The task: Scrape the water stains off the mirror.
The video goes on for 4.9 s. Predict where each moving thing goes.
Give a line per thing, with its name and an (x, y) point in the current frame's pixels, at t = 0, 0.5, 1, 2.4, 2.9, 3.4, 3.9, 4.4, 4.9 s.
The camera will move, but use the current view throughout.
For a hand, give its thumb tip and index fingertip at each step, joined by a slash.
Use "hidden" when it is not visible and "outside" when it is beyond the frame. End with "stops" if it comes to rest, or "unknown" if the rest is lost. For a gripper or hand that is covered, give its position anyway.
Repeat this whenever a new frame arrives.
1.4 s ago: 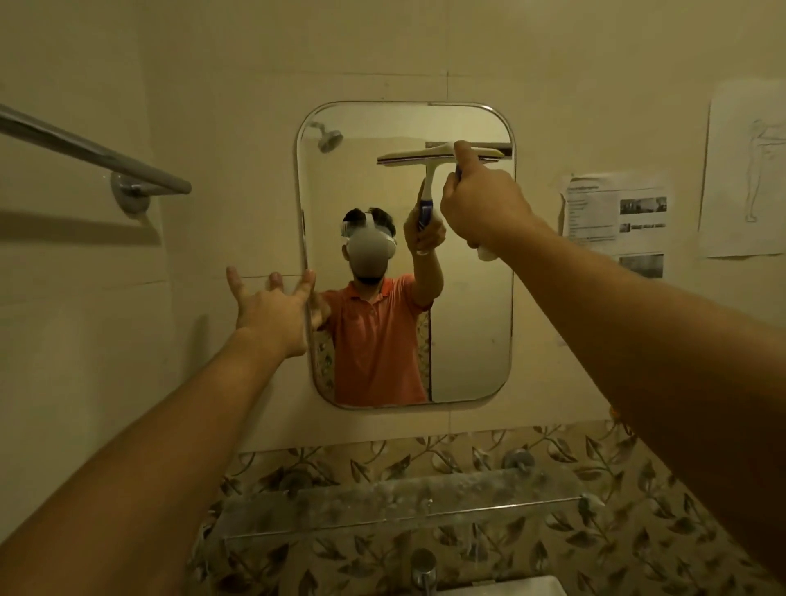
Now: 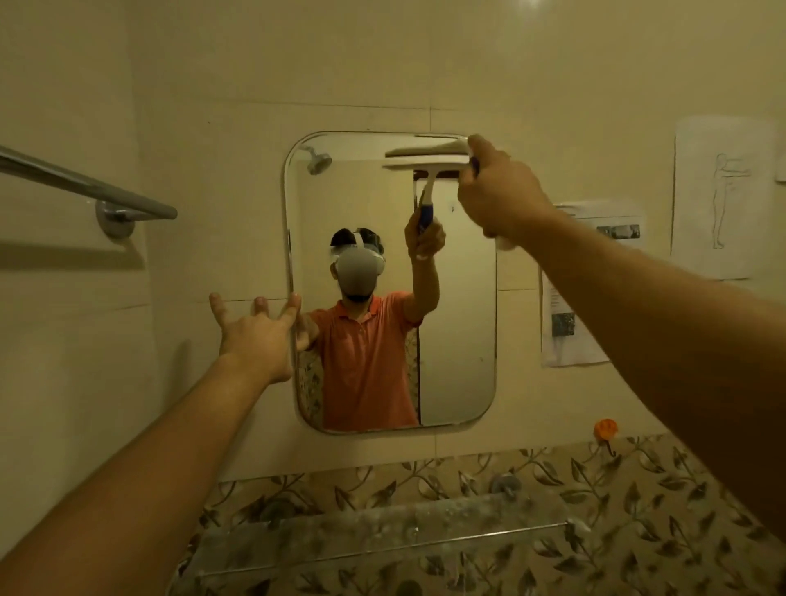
white squeegee with blue grip: (472, 157) (474, 237) (478, 395) (396, 325) (410, 481) (357, 195) (336, 258) (340, 425) (360, 454)
left hand: (285, 354)/(295, 289) (285, 360)/(297, 291) (287, 361)/(295, 292) (286, 359)/(292, 291) (287, 356)/(294, 291) (277, 372)/(279, 283) (259, 367)/(252, 276) (256, 369)/(250, 281) (263, 363)/(252, 280)
right hand: (467, 163)/(464, 145) (470, 258)/(478, 217) (477, 432)/(485, 384) (385, 367)/(401, 315) (407, 513)/(414, 462) (350, 211)/(359, 171) (327, 301)/(341, 245) (336, 480)/(355, 427) (351, 499)/(369, 440)

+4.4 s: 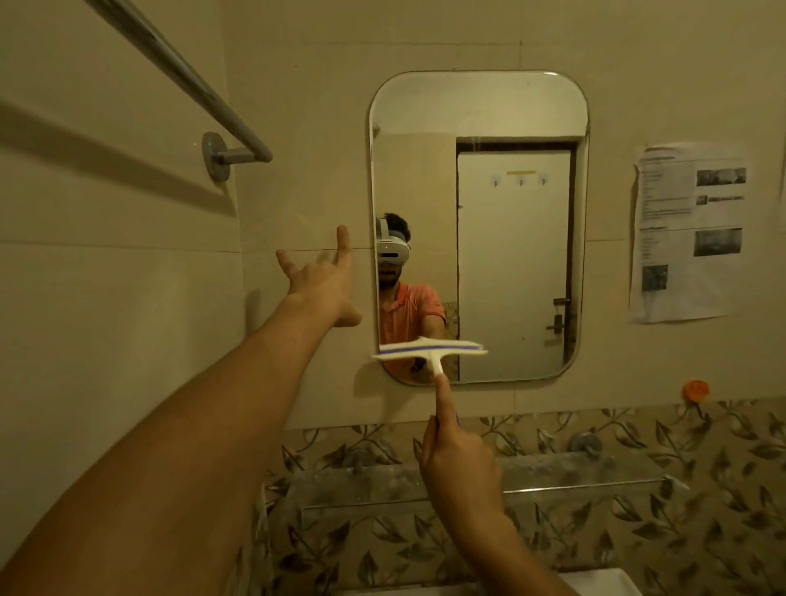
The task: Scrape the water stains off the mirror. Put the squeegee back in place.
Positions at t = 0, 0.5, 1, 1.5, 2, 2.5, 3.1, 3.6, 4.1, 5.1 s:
white squeegee with blue grip: (437, 367) (460, 395) (579, 317) (689, 320) outside outside outside outside outside outside
left hand: (346, 315)/(339, 227) (353, 309)/(342, 226) (422, 283)/(403, 309) (705, 304)/(692, 371) outside outside outside outside outside outside
right hand: (435, 421)/(455, 368) (453, 438)/(468, 383) (579, 341)/(586, 294) (709, 349)/(695, 352) outside outside outside outside outside outside

